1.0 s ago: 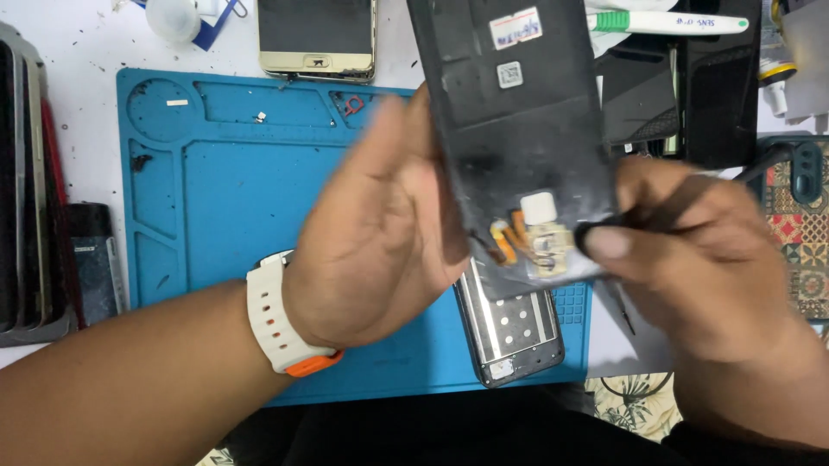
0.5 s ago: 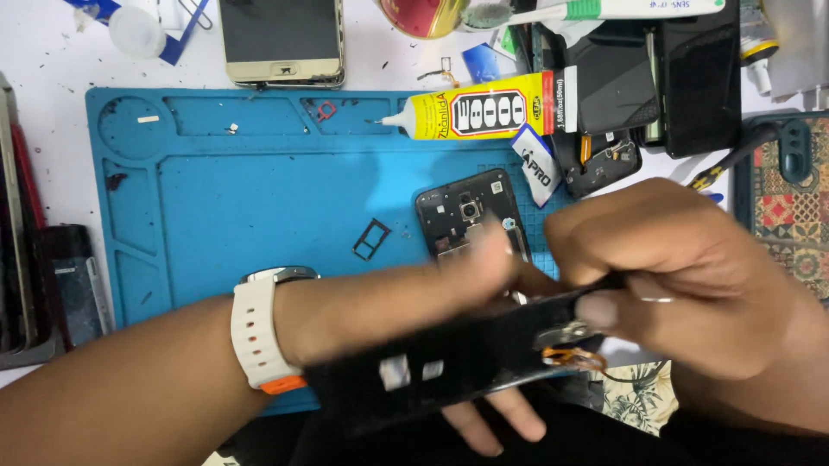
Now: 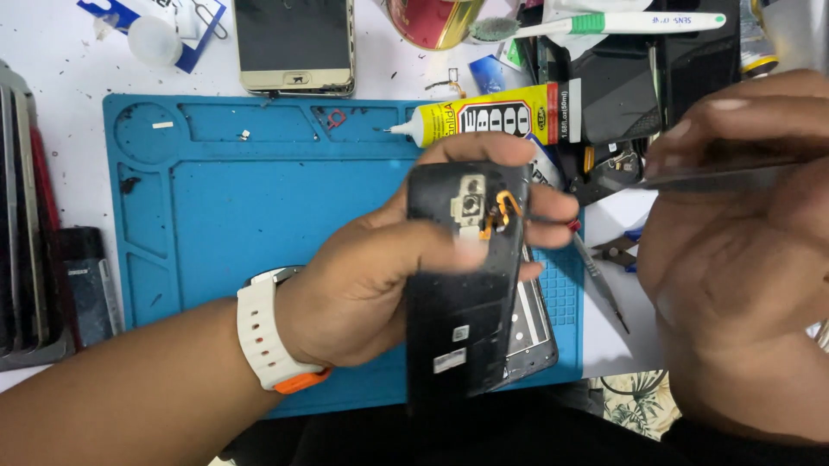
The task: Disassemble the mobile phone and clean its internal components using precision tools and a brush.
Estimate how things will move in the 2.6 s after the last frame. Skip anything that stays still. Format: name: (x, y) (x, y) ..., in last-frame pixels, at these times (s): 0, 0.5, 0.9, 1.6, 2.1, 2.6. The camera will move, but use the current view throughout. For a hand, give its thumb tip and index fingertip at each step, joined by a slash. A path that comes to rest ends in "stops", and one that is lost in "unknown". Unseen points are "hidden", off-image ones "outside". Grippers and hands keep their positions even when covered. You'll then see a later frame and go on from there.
black phone back cover: (464, 278) (494, 255) (518, 274) (560, 183) (576, 153) (580, 143)
curved metal tweezers: (732, 177) (704, 213) (745, 185) (765, 170) (615, 281) (612, 285)
left hand: (476, 256)/(528, 158) (439, 185)/(488, 128) (464, 207)/(463, 135) (473, 189)/(457, 120) (499, 262)/(499, 192) (493, 243)/(521, 164)
right hand: (777, 160)/(700, 126) (649, 214)/(675, 196) (699, 173)/(715, 165) (778, 207)/(723, 195) (551, 271)/(561, 245) (532, 266)/(553, 254)

